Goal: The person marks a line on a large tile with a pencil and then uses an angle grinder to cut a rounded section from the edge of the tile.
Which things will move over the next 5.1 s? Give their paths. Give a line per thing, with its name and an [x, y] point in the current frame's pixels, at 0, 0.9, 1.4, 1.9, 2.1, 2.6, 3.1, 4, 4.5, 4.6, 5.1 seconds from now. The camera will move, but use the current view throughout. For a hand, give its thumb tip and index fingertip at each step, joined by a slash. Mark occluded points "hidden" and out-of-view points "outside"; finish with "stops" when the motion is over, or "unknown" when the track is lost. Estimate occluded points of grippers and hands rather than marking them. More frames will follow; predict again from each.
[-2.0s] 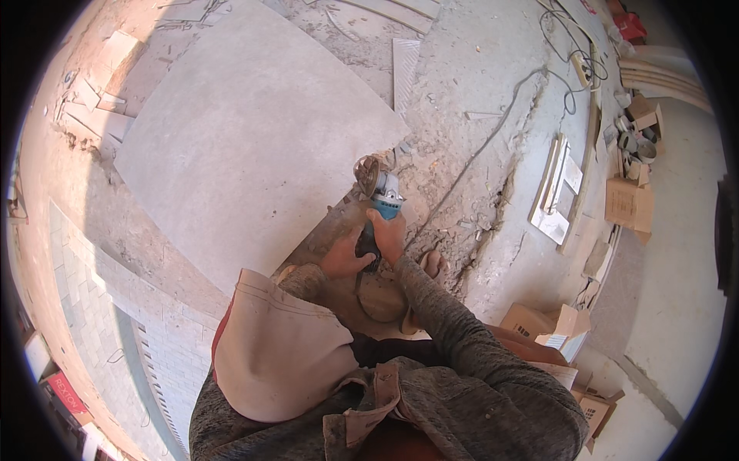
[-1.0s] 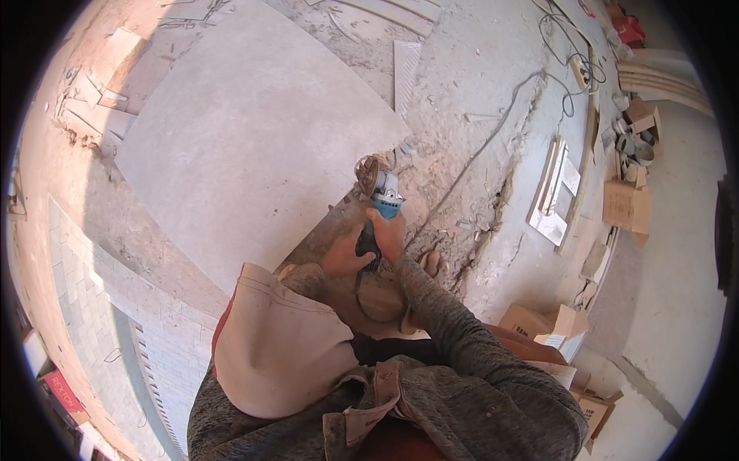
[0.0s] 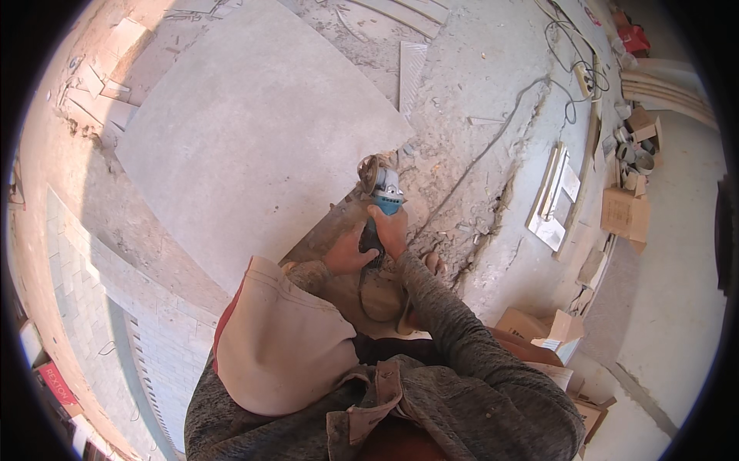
left hand: [376, 253]/[364, 222] [377, 255]/[365, 224] [379, 253]/[365, 220] [358, 230]/[351, 205] [345, 224]/[339, 199] [330, 207]/[320, 182] stops

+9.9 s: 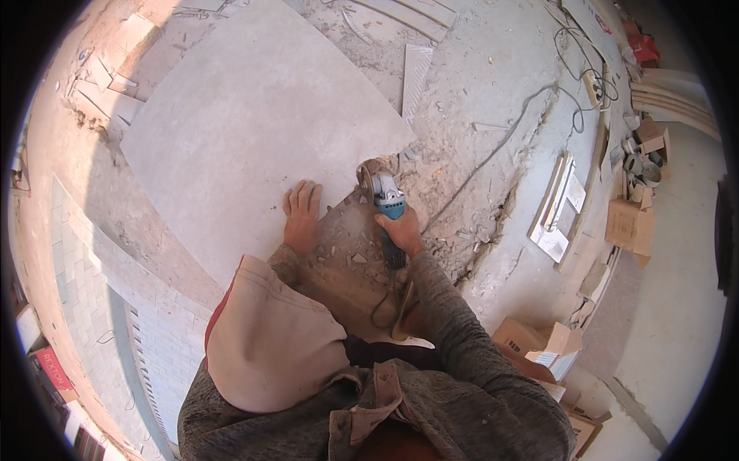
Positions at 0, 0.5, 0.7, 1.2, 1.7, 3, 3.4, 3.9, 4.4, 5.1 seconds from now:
teal corded angle grinder: [390, 209] [389, 210] [390, 209] [388, 207] [387, 206] [456, 181] [400, 203] [389, 196] [388, 194] [381, 195]
right hand: [378, 216]/[388, 208] [377, 217]/[388, 205] [378, 215]/[388, 205] [376, 213]/[387, 204] [374, 215]/[384, 206] [447, 191]/[445, 182] [393, 214]/[394, 202] [382, 205]/[385, 197] [379, 202]/[384, 196] [375, 204]/[381, 197]

